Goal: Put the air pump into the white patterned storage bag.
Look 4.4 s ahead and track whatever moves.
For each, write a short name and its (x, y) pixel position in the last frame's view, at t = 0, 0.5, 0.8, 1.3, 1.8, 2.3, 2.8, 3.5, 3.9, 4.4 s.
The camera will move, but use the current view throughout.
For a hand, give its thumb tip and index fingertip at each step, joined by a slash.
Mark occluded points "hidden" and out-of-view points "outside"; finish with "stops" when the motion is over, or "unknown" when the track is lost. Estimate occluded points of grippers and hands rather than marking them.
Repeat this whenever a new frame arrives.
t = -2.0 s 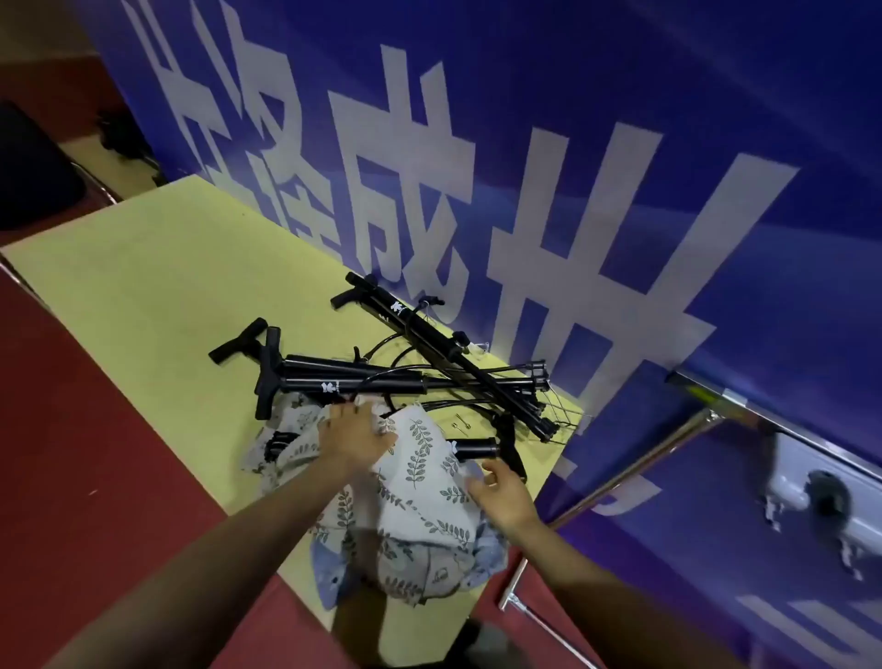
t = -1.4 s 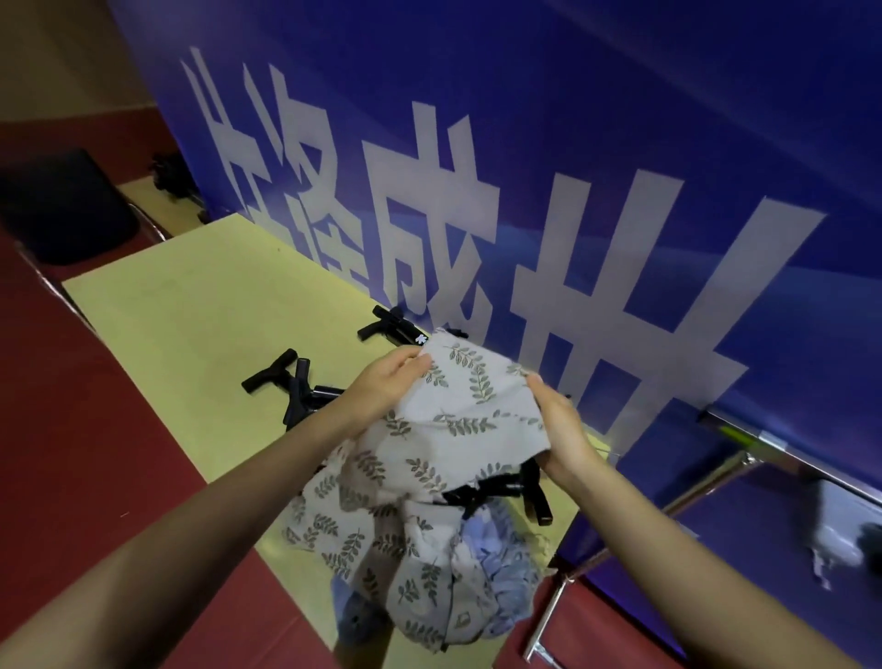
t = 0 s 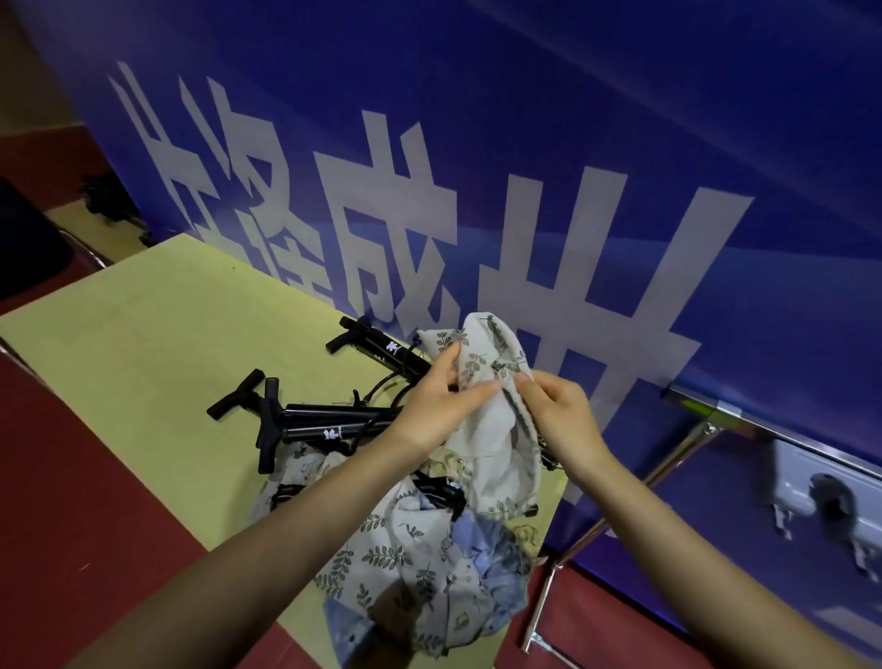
white leaf-patterned drawstring bag: (485, 414) (473, 411) (439, 401) (387, 426) (369, 480) (390, 516) (392, 508) (388, 515) (378, 517) (378, 519)
small metal inflation needle: (464, 456) (464, 456) (464, 456) (464, 456) (464, 456) (464, 456) hidden hidden (432, 448) hidden
left hand: (496, 377)/(483, 344) (422, 353)/(440, 367) (398, 330)/(411, 353) (356, 356)/(348, 386) (337, 414)/(344, 428) (366, 436)/(369, 459) (378, 430)/(376, 454) (366, 441)/(372, 466) (347, 429)/(360, 452) (331, 439)/(349, 460)
right hand: (517, 371)/(501, 398) (522, 367)/(520, 380) (471, 406)/(473, 367) (436, 380)/(419, 395) (406, 417)/(398, 450) (472, 450)/(467, 453) (457, 458)/(464, 455) (461, 458)/(466, 460) (433, 437)/(431, 439) (383, 481)/(382, 480)

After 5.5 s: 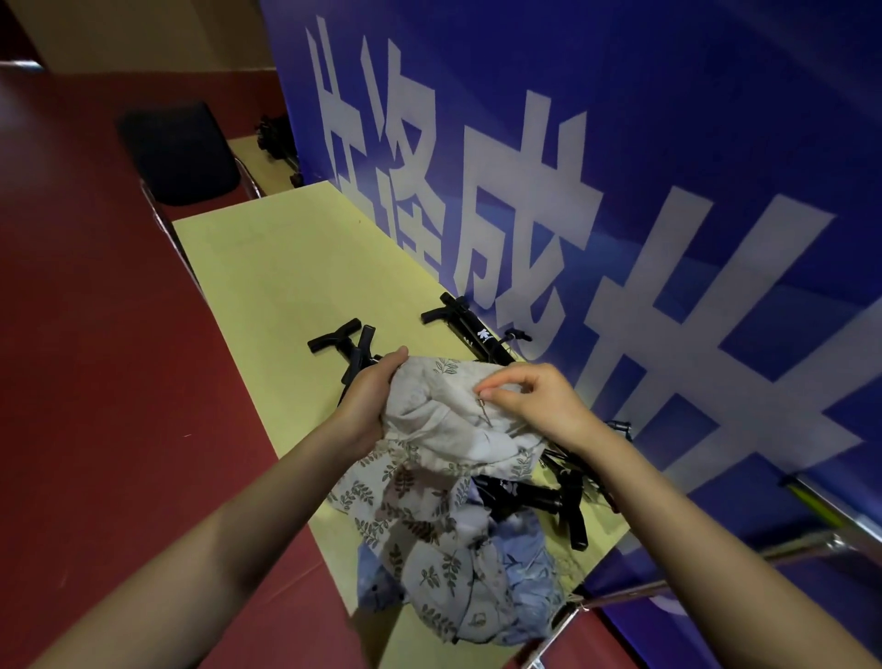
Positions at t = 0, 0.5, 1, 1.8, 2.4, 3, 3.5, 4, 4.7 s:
white leaf-patterned drawstring bag: (452, 421) (443, 421) (454, 395) (436, 455) (437, 484) stops
black air pump: (489, 345) (489, 345) (489, 345) (489, 345) (489, 345) (545, 325) (524, 324) (490, 349) (523, 349)
left hand: (408, 353)/(430, 372) (395, 339)/(377, 369) (400, 287)/(408, 309) (419, 418)/(416, 445) (494, 408)/(489, 418) (493, 343)/(469, 345) (490, 288)/(500, 307) (453, 301)/(456, 314) (484, 304)/(495, 319)
right hand: (482, 392)/(476, 387) (511, 372)/(510, 350) (497, 322)/(488, 354) (500, 395)/(495, 417) (585, 423)/(581, 426) (579, 425)/(584, 436) (582, 429)/(587, 447) (659, 478)/(639, 495) (685, 484)/(665, 490)

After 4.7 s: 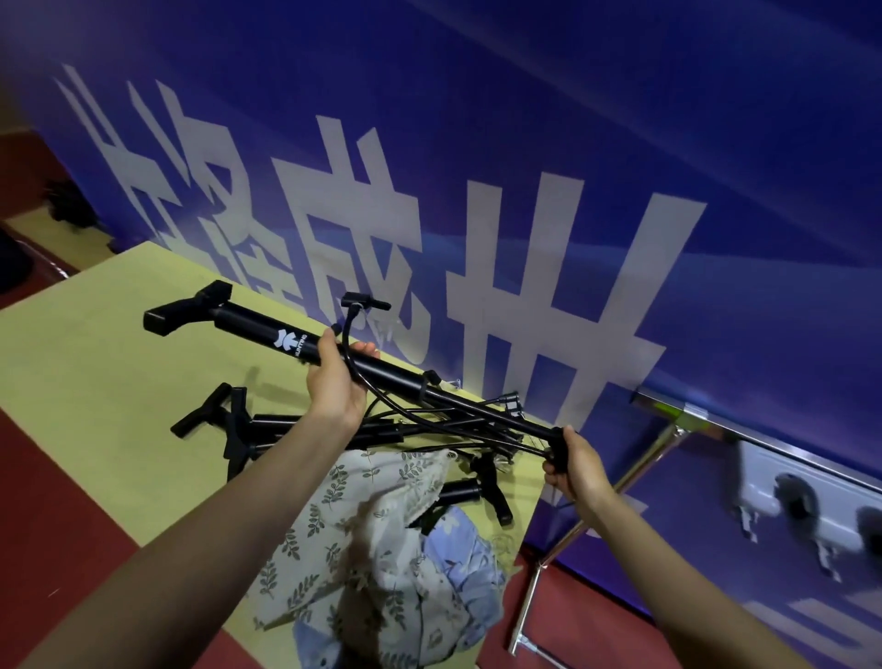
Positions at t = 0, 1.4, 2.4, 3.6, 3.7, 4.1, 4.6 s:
black air pump: (369, 370) (417, 391) (421, 441) (403, 464) (403, 465) (391, 485) (395, 491)
left hand: (335, 332)/(353, 342) (430, 363)/(435, 370) (415, 381)/(435, 405) (411, 388)/(443, 424) (411, 386)/(446, 423) (433, 354)/(435, 390) (423, 356)/(434, 384)
right hand: (562, 429)/(549, 441) (476, 368)/(451, 394) (467, 321)/(459, 330) (444, 309)/(446, 324) (441, 311)/(443, 325) (440, 319)/(438, 324) (452, 323)/(447, 324)

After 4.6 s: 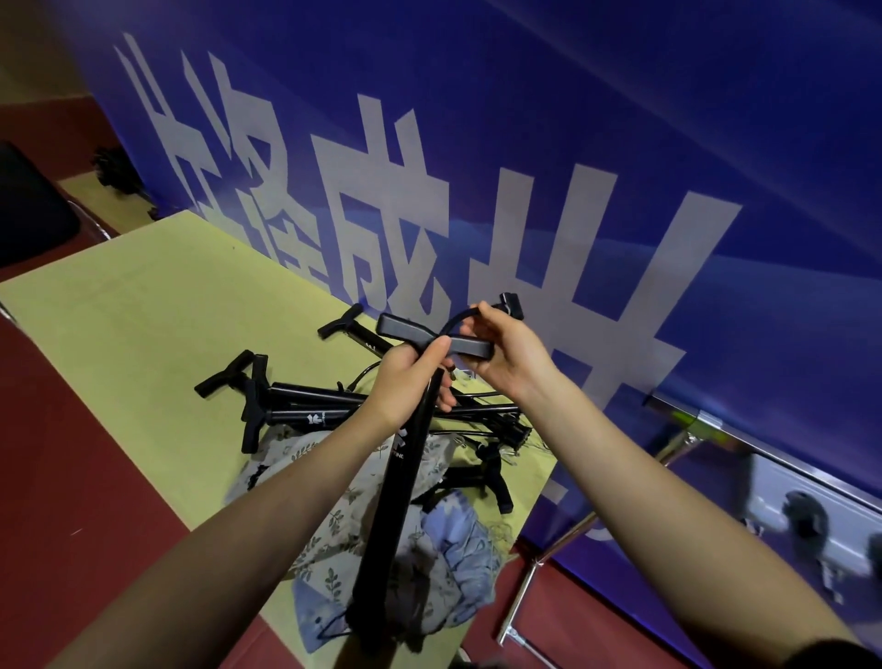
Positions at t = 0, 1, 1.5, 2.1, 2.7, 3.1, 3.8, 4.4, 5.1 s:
white leaf-patterned drawstring bag: (351, 508) (351, 508) (383, 504) (369, 525) (369, 506) (384, 501) (354, 481) (324, 455) (283, 488)
black air pump: (404, 462) (481, 434) (489, 437) (512, 389) (494, 407) (467, 423) (396, 373) (363, 366) (328, 378)
left hand: (443, 338)/(450, 366) (433, 385)/(423, 385) (370, 430)/(374, 448) (359, 449)/(367, 467) (379, 395)/(387, 397) (402, 387)/(408, 387) (383, 324)/(389, 336) (340, 312)/(342, 321) (286, 306)/(281, 353)
right hand: (474, 309)/(469, 310) (457, 384)/(459, 406) (496, 382)/(494, 408) (534, 358)/(527, 368) (500, 391)/(505, 394) (473, 401)/(460, 414) (410, 342)/(388, 364) (419, 362)/(412, 389) (386, 378)/(397, 401)

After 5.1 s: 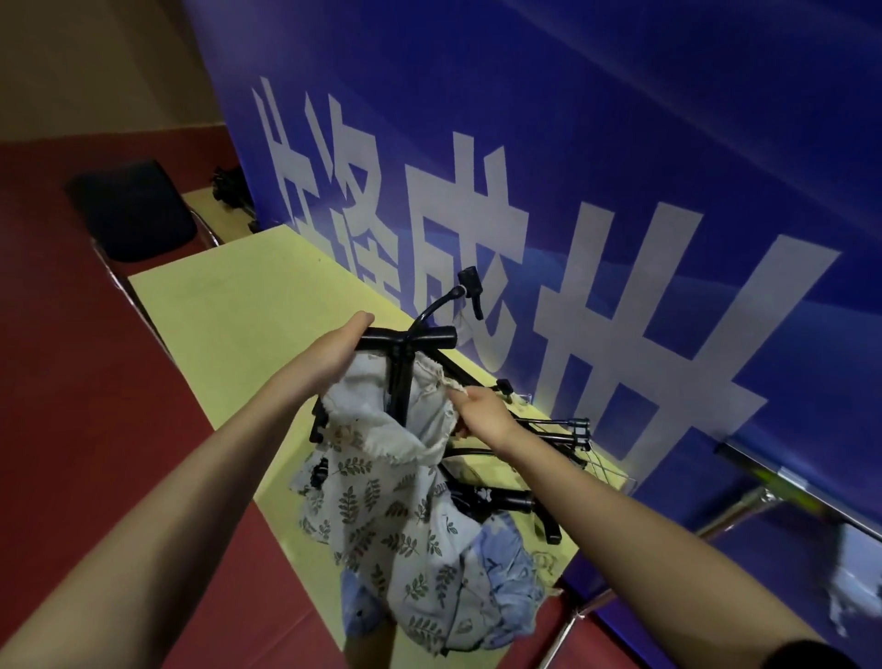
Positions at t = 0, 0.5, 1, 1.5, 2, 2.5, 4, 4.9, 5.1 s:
white leaf-patterned drawstring bag: (389, 448) (425, 375) (440, 400) (438, 442) (426, 442) (418, 420) (427, 439) (432, 356) (436, 382)
black air pump: (401, 379) (399, 326) (410, 326) (429, 365) (449, 367) (439, 347) (410, 349) (440, 294) (440, 294)
left hand: (374, 311)/(363, 352) (358, 275)/(370, 290) (353, 268)/(373, 282) (379, 314)/(399, 323) (396, 310)/(423, 332) (397, 292)/(417, 283) (383, 329)/(389, 350) (405, 267)/(413, 262) (409, 264)/(416, 261)
right hand: (450, 388)/(460, 410) (456, 261)/(449, 277) (511, 279)/(480, 290) (488, 344)/(488, 358) (456, 321)/(454, 322) (458, 306)/(454, 308) (429, 368)/(435, 370) (498, 243)/(489, 242) (475, 242)/(463, 231)

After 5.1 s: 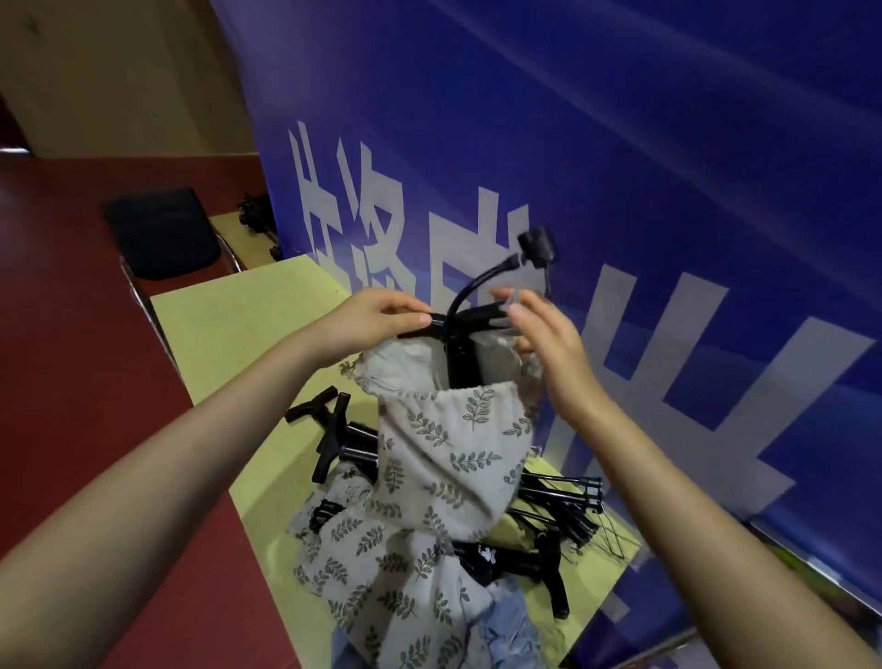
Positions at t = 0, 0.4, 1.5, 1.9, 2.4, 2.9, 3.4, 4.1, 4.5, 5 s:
white leaf-patterned drawstring bag: (452, 441) (450, 471) (482, 429) (483, 422) (490, 423) (464, 422) (445, 434) (464, 463) (452, 461) (449, 475)
black air pump: (462, 352) (473, 381) (469, 356) (487, 372) (489, 334) (489, 336) (462, 347) (443, 406) (431, 400) (419, 399)
left hand: (432, 318)/(438, 315) (409, 364)/(435, 335) (380, 353)/(375, 359) (420, 320)/(424, 311) (417, 314)/(426, 305) (458, 285)/(465, 262) (459, 321)/(453, 274) (440, 362)/(453, 362) (406, 356)/(416, 370) (409, 348)/(414, 359)
right hand: (501, 306)/(489, 292) (497, 347)/(503, 341) (579, 324)/(570, 296) (566, 319)/(554, 298) (598, 305)/(594, 280) (534, 298)/(522, 258) (524, 319)/(506, 295) (474, 354)/(456, 349) (489, 373)/(493, 359) (415, 440)/(430, 430)

